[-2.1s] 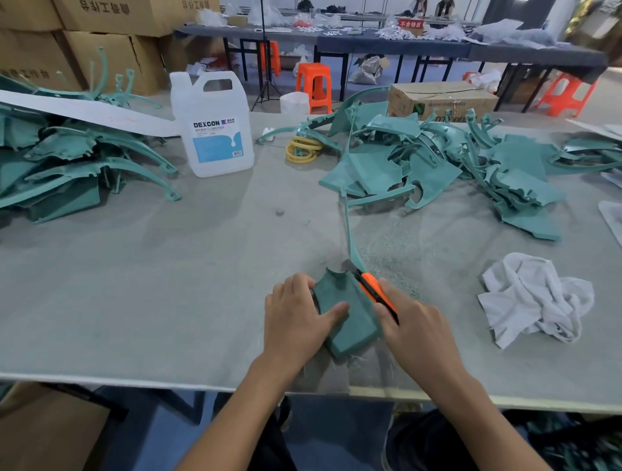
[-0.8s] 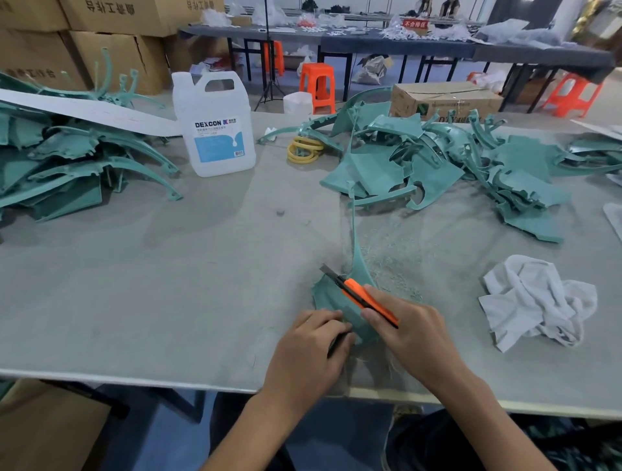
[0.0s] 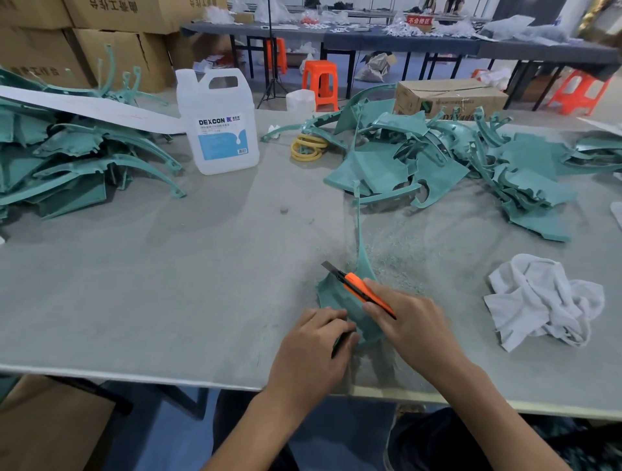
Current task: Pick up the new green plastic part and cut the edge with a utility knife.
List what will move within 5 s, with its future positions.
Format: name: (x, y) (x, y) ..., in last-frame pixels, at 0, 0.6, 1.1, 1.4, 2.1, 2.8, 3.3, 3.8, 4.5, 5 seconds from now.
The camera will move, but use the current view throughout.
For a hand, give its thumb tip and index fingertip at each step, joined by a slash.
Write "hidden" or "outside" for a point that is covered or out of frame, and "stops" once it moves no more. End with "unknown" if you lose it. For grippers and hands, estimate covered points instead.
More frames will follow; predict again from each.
green plastic part with long curved arm: (350, 305) (347, 307) (347, 302) (347, 310) (319, 238) (302, 272) (301, 278) (301, 284) (300, 265) (280, 248)
orange utility knife: (363, 290) (361, 297) (357, 304) (365, 299) (415, 266) (355, 269) (349, 276) (351, 276) (384, 253) (364, 252)
left hand: (355, 332)/(353, 327) (354, 332)/(353, 328) (354, 332)/(352, 327) (359, 335)/(342, 316) (295, 260)/(287, 254) (288, 286)/(288, 277) (292, 297)/(293, 288) (300, 298)/(293, 277) (286, 282)/(288, 276) (257, 273)/(265, 244)
right hand: (365, 304)/(360, 273) (362, 315)/(359, 284) (358, 322)/(349, 291) (366, 317)/(364, 279) (426, 294)/(429, 260) (363, 285)/(355, 248) (361, 289)/(341, 245) (362, 286)/(341, 248) (386, 272)/(378, 233) (371, 277)/(360, 220)

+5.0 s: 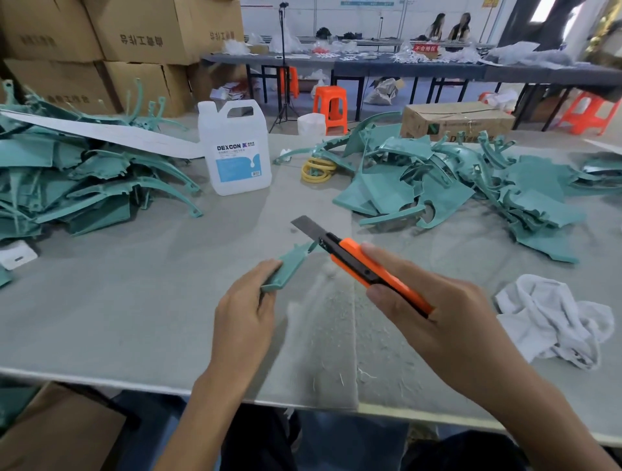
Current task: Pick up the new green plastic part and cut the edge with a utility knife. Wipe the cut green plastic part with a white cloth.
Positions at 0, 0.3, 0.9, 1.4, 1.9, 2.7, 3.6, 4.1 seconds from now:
green plastic part with long curved arm: (290, 265) (289, 265) (292, 263) (286, 257) (284, 267) (278, 270) (257, 264) (332, 288)
orange utility knife: (369, 270) (360, 302) (361, 299) (340, 287) (372, 264) (375, 284) (416, 321) (416, 321)
white cloth: (554, 320) (554, 320) (554, 320) (554, 320) (554, 320) (554, 320) (520, 322) (356, 270)
left hand: (267, 289)/(276, 262) (264, 290)/(277, 256) (268, 287)/(277, 256) (268, 279)/(275, 258) (266, 286)/(274, 278) (243, 304)/(266, 255) (255, 285)/(257, 286) (353, 315)/(362, 279)
right hand: (373, 293)/(363, 241) (360, 330)/(351, 283) (369, 320)/(359, 268) (353, 309)/(343, 261) (378, 281)/(370, 245) (391, 306)/(371, 258) (502, 318)/(530, 304) (351, 234)/(336, 235)

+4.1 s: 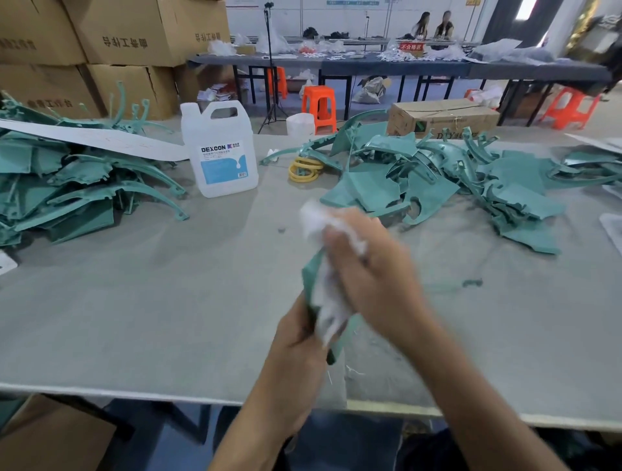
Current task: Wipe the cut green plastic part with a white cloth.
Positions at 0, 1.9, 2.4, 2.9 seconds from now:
green plastic part with long curved arm: (316, 286) (347, 264) (291, 285) (322, 289)
white cloth: (328, 267) (327, 350) (365, 338) (407, 325)
left hand: (337, 312)/(345, 277) (305, 279)/(273, 249) (281, 280)/(297, 272) (316, 278)/(351, 269)
right hand: (332, 232)/(317, 233) (383, 275)/(360, 275) unknown

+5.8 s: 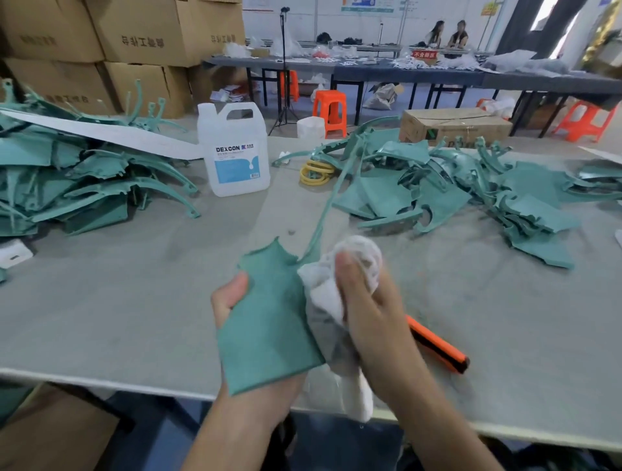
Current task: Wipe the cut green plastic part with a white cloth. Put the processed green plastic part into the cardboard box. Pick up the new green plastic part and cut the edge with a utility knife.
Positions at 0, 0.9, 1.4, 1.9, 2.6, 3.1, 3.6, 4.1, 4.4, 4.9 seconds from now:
orange utility knife: (423, 336) (423, 336) (423, 336) (423, 336) (423, 336) (423, 336) (423, 336) (451, 282) (441, 284) (376, 281)
white cloth: (338, 306) (413, 291) (396, 259) hidden hidden hidden (443, 269) (459, 283) stops
green plastic part with long curved arm: (385, 219) (385, 219) (385, 219) (385, 219) (385, 219) (385, 219) (411, 201) (299, 257) (280, 302) (290, 297)
right hand: (350, 242)/(342, 254) (402, 273)/(442, 244) (401, 261)/(406, 242) unknown

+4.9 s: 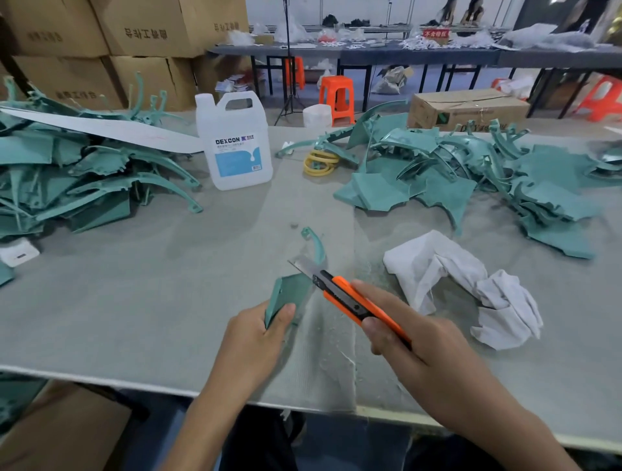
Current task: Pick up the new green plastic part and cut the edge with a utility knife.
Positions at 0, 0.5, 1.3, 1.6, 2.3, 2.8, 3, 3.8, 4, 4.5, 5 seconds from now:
orange utility knife: (358, 303) (343, 290) (320, 232) (337, 228) (320, 263) (349, 234) (346, 250) (364, 242) (372, 260) (393, 290) (391, 270)
green plastic part with long curved arm: (289, 296) (290, 301) (253, 306) (265, 312) (277, 316) (275, 314) (267, 311) (263, 322) (262, 331) (273, 340) (264, 356)
left hand: (288, 304)/(283, 332) (292, 306)/(270, 339) (247, 307)/(260, 304) (259, 308)/(273, 304) (269, 311)/(283, 306) (270, 313)/(284, 306) (260, 310)/(276, 303) (252, 317)/(210, 306) (223, 309)/(202, 282) (323, 313)/(288, 262) (277, 282)/(302, 325)
right hand: (374, 333)/(349, 286) (358, 307)/(342, 271) (328, 233)/(315, 225) (346, 234)/(333, 218) (334, 270)/(318, 242) (354, 239)/(339, 222) (349, 255)/(334, 240) (369, 246)/(364, 257) (377, 268)/(372, 278) (394, 308)/(389, 298) (381, 287)/(387, 280)

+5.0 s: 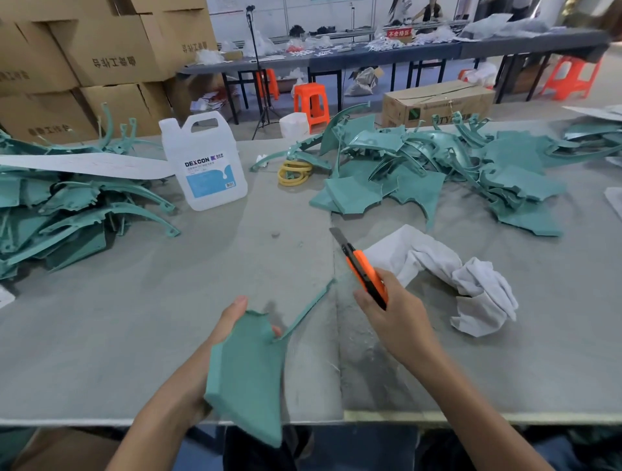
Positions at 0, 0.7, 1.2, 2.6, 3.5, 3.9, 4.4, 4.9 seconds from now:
orange utility knife: (364, 272) (313, 264) (351, 279) (327, 272) (343, 284) (344, 266) (358, 237) (347, 219)
green plastic part with long curved arm: (248, 374) (221, 409) (207, 405) (189, 312) (187, 317) (187, 315) (231, 307) (268, 321)
left hand: (252, 298)/(282, 338) (240, 304)/(240, 289) (275, 313)/(271, 321) (269, 303)/(274, 301) (268, 308)/(274, 305) (271, 305)/(275, 303) (300, 304)/(293, 274) (292, 327)/(265, 285)
right hand: (357, 290)/(363, 282) (315, 281)/(328, 281) (342, 294)/(351, 300) (330, 273)/(344, 282) (349, 282)/(332, 271) (345, 270)/(343, 273) (350, 260)/(367, 265) (343, 234)/(355, 240)

